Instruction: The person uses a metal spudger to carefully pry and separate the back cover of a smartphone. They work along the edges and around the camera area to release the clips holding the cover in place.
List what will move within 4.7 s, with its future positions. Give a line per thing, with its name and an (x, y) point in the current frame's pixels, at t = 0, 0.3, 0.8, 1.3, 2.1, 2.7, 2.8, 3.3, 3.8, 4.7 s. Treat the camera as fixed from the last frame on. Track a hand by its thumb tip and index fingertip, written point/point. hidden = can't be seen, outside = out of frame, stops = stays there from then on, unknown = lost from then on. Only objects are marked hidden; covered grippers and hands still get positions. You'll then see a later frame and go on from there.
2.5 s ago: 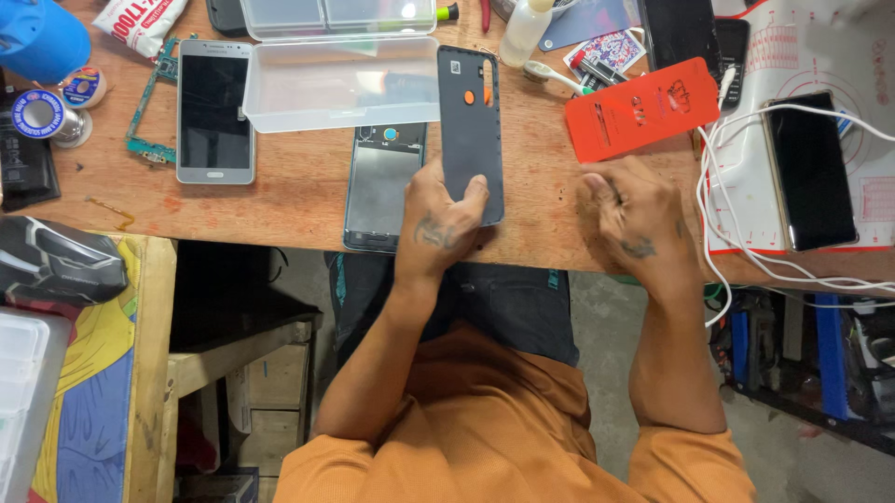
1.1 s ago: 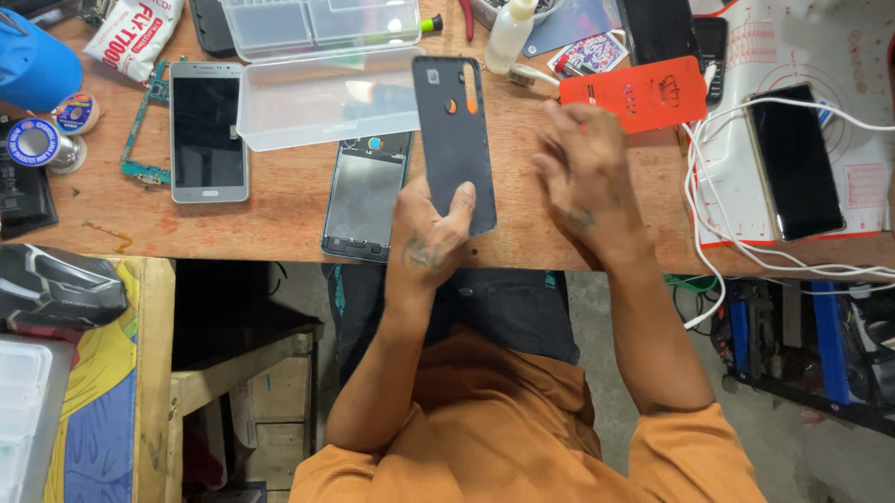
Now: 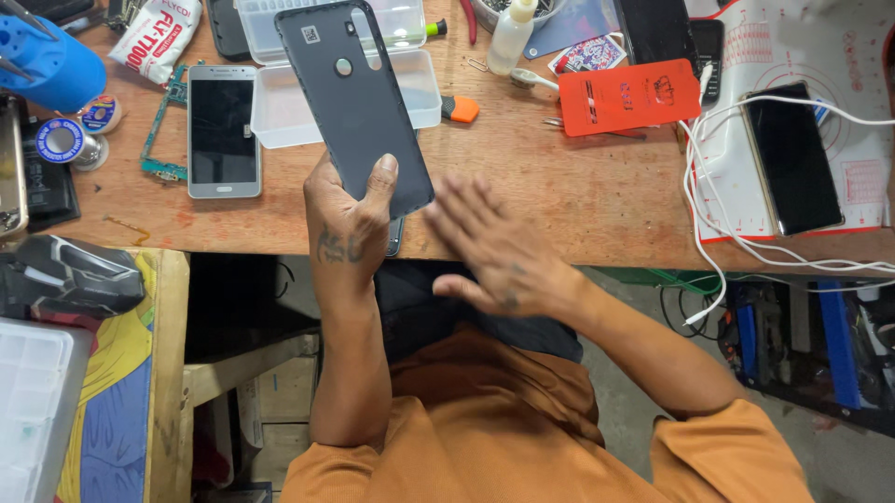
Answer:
dark gray phone back cover: (355, 112) (364, 117) (412, 130) (463, 165) (472, 184) (475, 190) stops
thin metal spudger: (587, 130) (587, 130) (587, 130) (584, 126) (532, 199) (537, 201) (535, 201) (536, 189) (532, 190) (532, 180)
red screen protector package: (629, 98) (629, 98) (629, 98) (631, 80) stops
left hand: (389, 154)/(390, 145) (392, 163)/(398, 161) (432, 172)/(435, 159) (472, 199)/(475, 174) (485, 186)/(487, 179) (477, 181)/(506, 181) (481, 182)/(509, 182) (475, 187)/(505, 190) stops
right hand: (437, 290)/(433, 204) (504, 268)/(487, 252) (509, 258)/(508, 258) (579, 142)/(576, 113) (510, 199)/(514, 180) (532, 209)/(515, 180) (530, 211)/(515, 182) (541, 193)/(523, 179) (529, 196)/(526, 187) (528, 182)/(521, 169)

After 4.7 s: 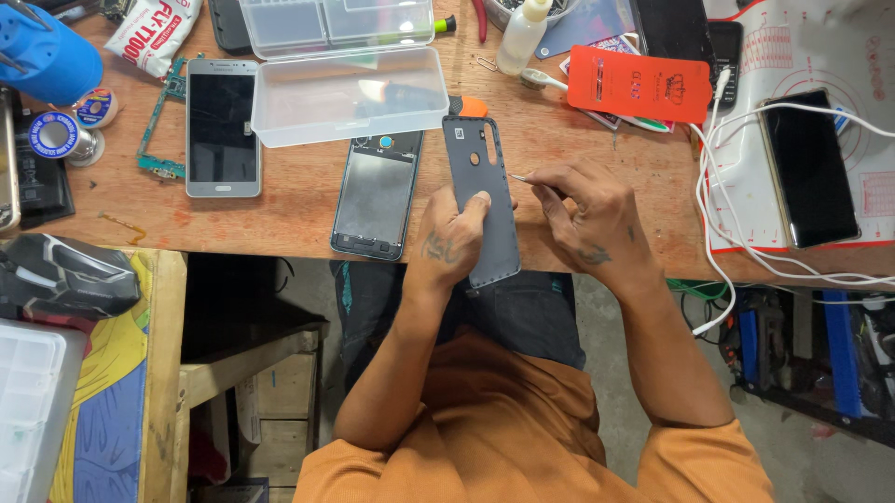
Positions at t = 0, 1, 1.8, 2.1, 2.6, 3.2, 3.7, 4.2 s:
right hand: (539, 188)/(531, 175) (530, 202)/(530, 181) (536, 196)/(539, 181) (542, 194)/(542, 172) (536, 203)/(536, 193) (542, 201)/(534, 185) (535, 188)/(538, 181) (536, 189)/(542, 179)

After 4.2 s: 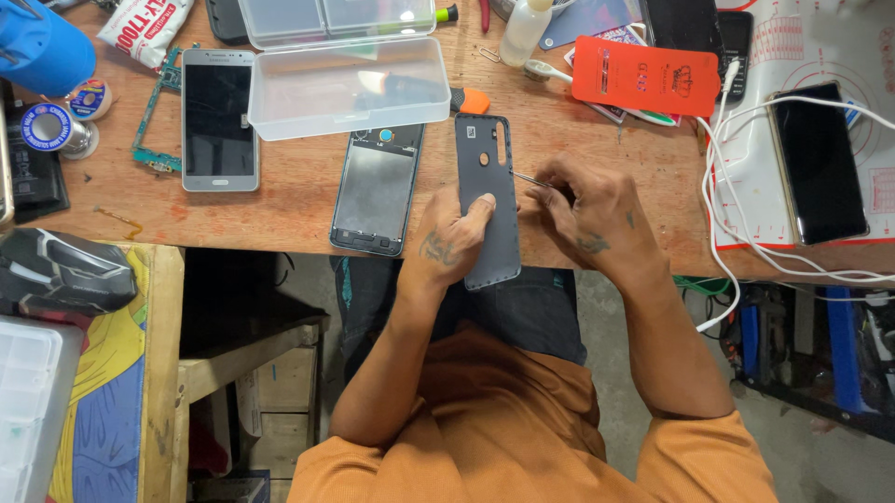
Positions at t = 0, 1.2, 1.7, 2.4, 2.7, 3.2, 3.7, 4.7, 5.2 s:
left hand: (488, 194)/(503, 198) (488, 198)/(498, 202) (487, 197)/(492, 205) (487, 200)/(494, 206) (487, 199)/(499, 203) (487, 196)/(494, 202) (492, 211)/(491, 202) (495, 210)/(492, 205) (492, 212)/(490, 212)
right hand: (538, 186)/(543, 176) (529, 181)/(535, 178) (531, 181)/(533, 171) (534, 188)/(540, 143) (526, 192)/(531, 151) (537, 177)/(526, 162) (548, 185)/(532, 168) (538, 185)/(540, 177) (533, 191)/(542, 180)

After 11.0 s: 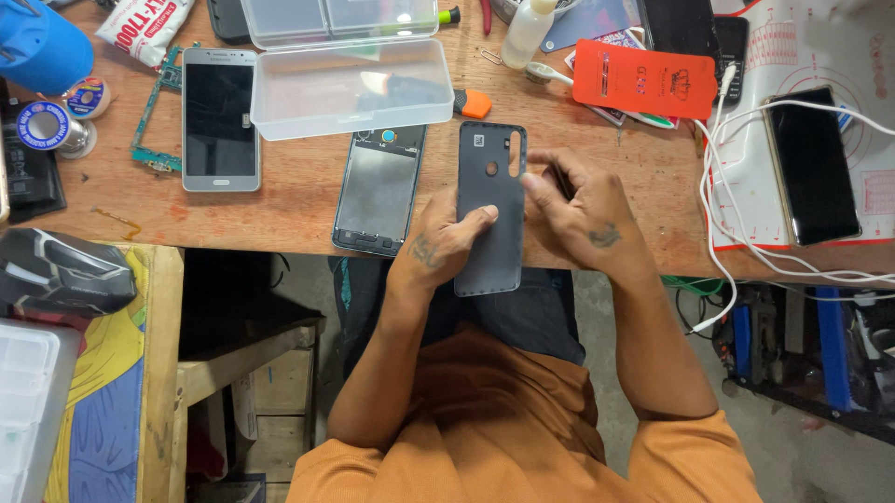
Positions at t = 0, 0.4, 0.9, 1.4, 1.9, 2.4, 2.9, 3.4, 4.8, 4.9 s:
dark gray phone back cover: (491, 208) (498, 232) (497, 236) (502, 240) (501, 239) (492, 248) stops
thin metal spudger: (558, 173) (548, 193) (543, 203) (541, 204) (539, 205) (547, 200) (552, 188) (550, 190) (554, 196) (555, 197)
left hand: (492, 207)/(497, 202) (486, 183)/(505, 180) (490, 195)/(505, 184) (490, 192)/(508, 190) (495, 190)/(499, 174) (486, 196)/(515, 177) (482, 198)/(511, 182) (490, 206)/(503, 201) stops
right hand: (528, 185)/(530, 166) (525, 195)/(518, 185) (537, 206)/(530, 188) (531, 212)/(528, 193) (539, 207)/(523, 187) (540, 204)/(533, 189) (555, 202)/(536, 179) (559, 209)/(533, 181) (551, 202)/(542, 186) (549, 205)/(541, 185)

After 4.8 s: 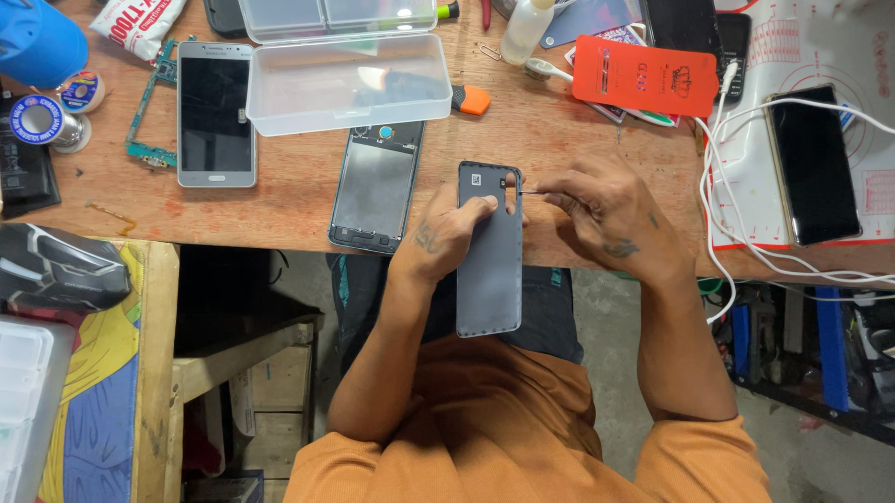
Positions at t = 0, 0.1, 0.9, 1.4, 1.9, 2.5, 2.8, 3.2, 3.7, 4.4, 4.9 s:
dark gray phone back cover: (489, 249) (490, 248) (491, 249) (490, 249) (490, 248) (489, 249) (490, 249) (492, 251) (493, 246) (476, 233) (480, 214)
thin metal spudger: (555, 194) (556, 195) (561, 196) (553, 197) (552, 194) (556, 188) (563, 172) (549, 200) (547, 202) (564, 192) (557, 193)
left hand: (490, 207)/(503, 200) (487, 209)/(499, 197) (486, 200)/(491, 194) (494, 209)/(497, 194) (491, 210)/(501, 198) (494, 203)/(509, 183) (490, 205)/(503, 192) (481, 205)/(493, 198) (487, 192)/(478, 195) (497, 192)/(489, 140) (519, 219)/(474, 134)
right hand: (552, 200)/(543, 185) (550, 203)/(542, 183) (546, 200)/(551, 185) (542, 206)/(545, 186) (544, 204)/(547, 185) (542, 195)/(546, 182) (552, 184)/(557, 168) (537, 202)/(541, 198) (526, 196)/(535, 189) (543, 184)/(539, 195) (530, 186)/(530, 179)

